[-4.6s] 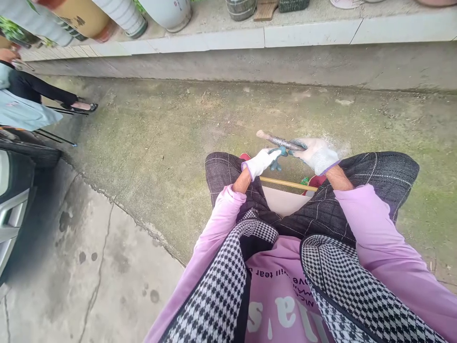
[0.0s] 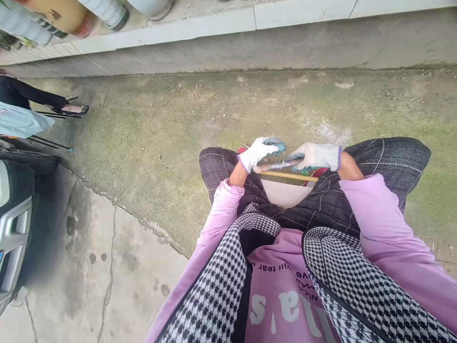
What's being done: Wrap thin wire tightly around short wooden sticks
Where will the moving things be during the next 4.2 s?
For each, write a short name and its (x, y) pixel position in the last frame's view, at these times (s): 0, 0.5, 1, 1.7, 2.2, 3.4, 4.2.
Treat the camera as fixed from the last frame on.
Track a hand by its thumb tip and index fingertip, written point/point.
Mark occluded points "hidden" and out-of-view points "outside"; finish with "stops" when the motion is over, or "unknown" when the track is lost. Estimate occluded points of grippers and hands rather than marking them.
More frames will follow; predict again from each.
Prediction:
thick wooden stick wrapped with wire: (280, 165) (288, 136) (279, 137) (279, 135) (276, 123) (281, 138) (271, 134)
left hand: (281, 151)/(280, 148) (284, 148)/(286, 148) (283, 135)/(281, 143) (288, 138)/(283, 141) (285, 128)/(286, 124) (268, 129)/(270, 123) (263, 146)/(261, 143)
right hand: (293, 170)/(290, 169) (293, 150)/(289, 144) (285, 147)/(283, 143) (274, 148)/(288, 152) (280, 132)/(286, 139) (287, 151)/(291, 147) (281, 139)/(275, 134)

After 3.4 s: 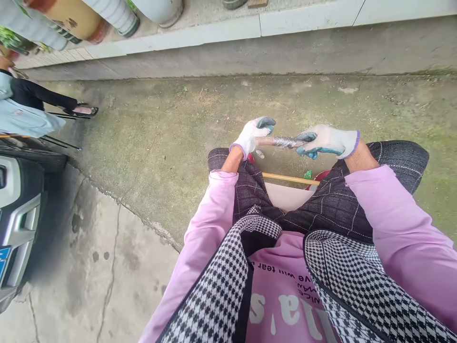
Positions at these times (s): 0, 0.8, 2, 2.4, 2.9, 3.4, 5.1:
thick wooden stick wrapped with wire: (284, 142) (275, 138) (271, 114) (261, 133) (278, 114) (270, 157) hidden
left hand: (271, 132)/(273, 126) (267, 149)/(264, 146) (261, 137)/(258, 132) (245, 141)/(249, 136) (264, 143)/(265, 139) (249, 158)/(255, 156) unknown
right hand: (291, 154)/(294, 151) (284, 142)/(279, 138) (267, 137)/(267, 139) (284, 139)/(288, 140) (282, 138)/(282, 140) (287, 140)/(284, 145) (283, 136)/(282, 137)

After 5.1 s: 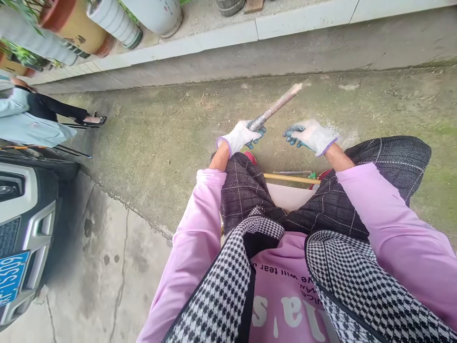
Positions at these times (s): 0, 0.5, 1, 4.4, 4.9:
thick wooden stick wrapped with wire: hidden (265, 143) hidden (278, 138) (276, 122)

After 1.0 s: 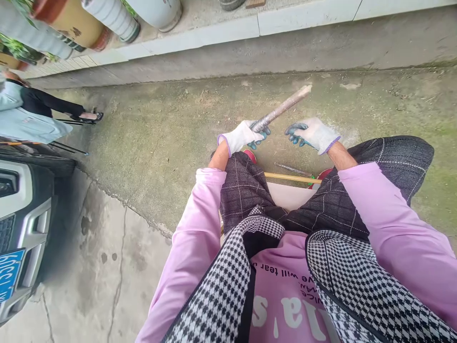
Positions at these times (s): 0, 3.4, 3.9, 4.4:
thick wooden stick wrapped with wire: hidden (279, 137) (277, 121) (276, 101)

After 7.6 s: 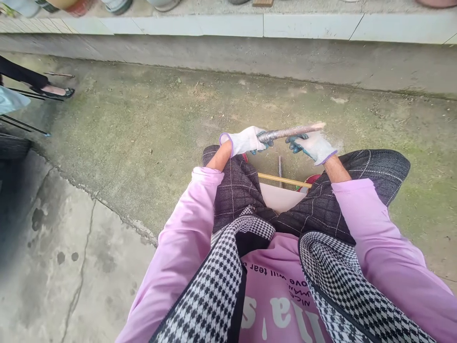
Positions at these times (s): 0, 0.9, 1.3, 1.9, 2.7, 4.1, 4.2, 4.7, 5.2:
thick wooden stick wrapped with wire: (286, 132) (286, 125) (287, 122) (261, 138) hidden (282, 114) (284, 104) (282, 52) (287, 54)
right hand: (285, 142)/(288, 142) (291, 134)/(295, 135) (287, 142)/(288, 143) (280, 155)/(278, 158) (284, 145)/(286, 146) (295, 113)/(305, 119) (291, 111)/(303, 116) (295, 67)/(303, 83) (294, 68)/(302, 81)

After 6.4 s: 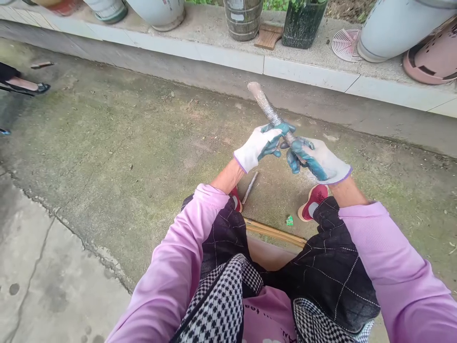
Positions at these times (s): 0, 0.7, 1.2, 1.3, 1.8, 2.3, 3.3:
thick wooden stick wrapped with wire: (274, 118) (286, 121) (296, 167) (291, 175) (313, 116) (292, 166) (294, 164)
left hand: (298, 118)/(290, 129) (307, 131)/(295, 139) (278, 155)/(277, 159) (277, 155)/(276, 158) (284, 159)/(285, 161) (276, 149)/(276, 152) (272, 149)/(269, 150)
right hand: (282, 141)/(288, 152) (291, 137)/(296, 153) (308, 175)/(311, 174) (307, 182)/(309, 179) (316, 140)/(317, 138) (304, 177)/(305, 174) (308, 173)/(309, 171)

